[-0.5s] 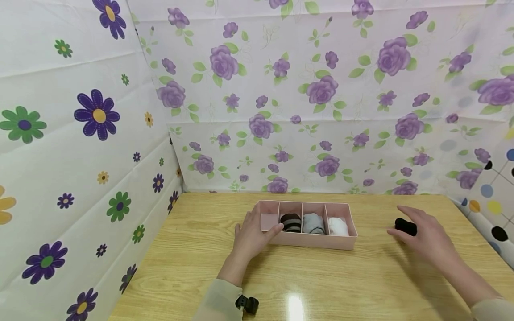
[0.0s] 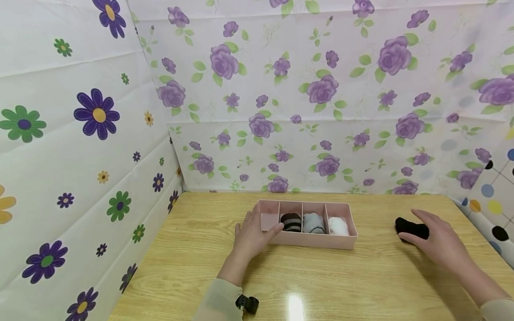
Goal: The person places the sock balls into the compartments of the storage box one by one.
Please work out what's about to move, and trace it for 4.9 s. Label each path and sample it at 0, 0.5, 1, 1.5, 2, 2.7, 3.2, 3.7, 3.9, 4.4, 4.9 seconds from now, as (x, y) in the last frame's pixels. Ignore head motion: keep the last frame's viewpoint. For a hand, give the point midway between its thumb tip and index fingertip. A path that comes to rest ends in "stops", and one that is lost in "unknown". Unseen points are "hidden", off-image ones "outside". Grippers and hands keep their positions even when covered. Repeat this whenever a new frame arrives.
black sock ball: (414, 231) (414, 231) (415, 233) (415, 232) (415, 232) (401, 220) (372, 206) (347, 199) (337, 199) (311, 200) (296, 203)
right hand: (398, 218) (403, 225) (404, 228) (404, 227) (403, 226) (390, 216) (363, 203) (340, 198) (330, 197) (305, 199) (291, 200)

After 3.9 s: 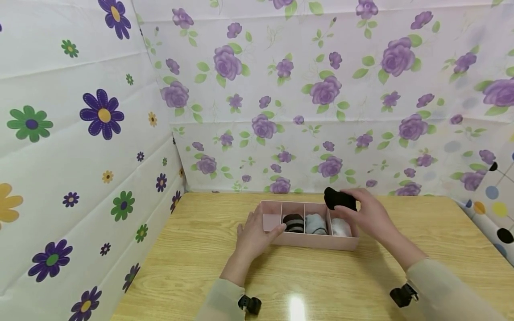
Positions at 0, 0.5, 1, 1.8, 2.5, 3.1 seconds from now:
black sock ball: (341, 200) (315, 201) (299, 204) (282, 209) (280, 210) (271, 216)
right hand: (333, 198) (308, 200) (293, 200) (279, 203) (281, 204) unknown

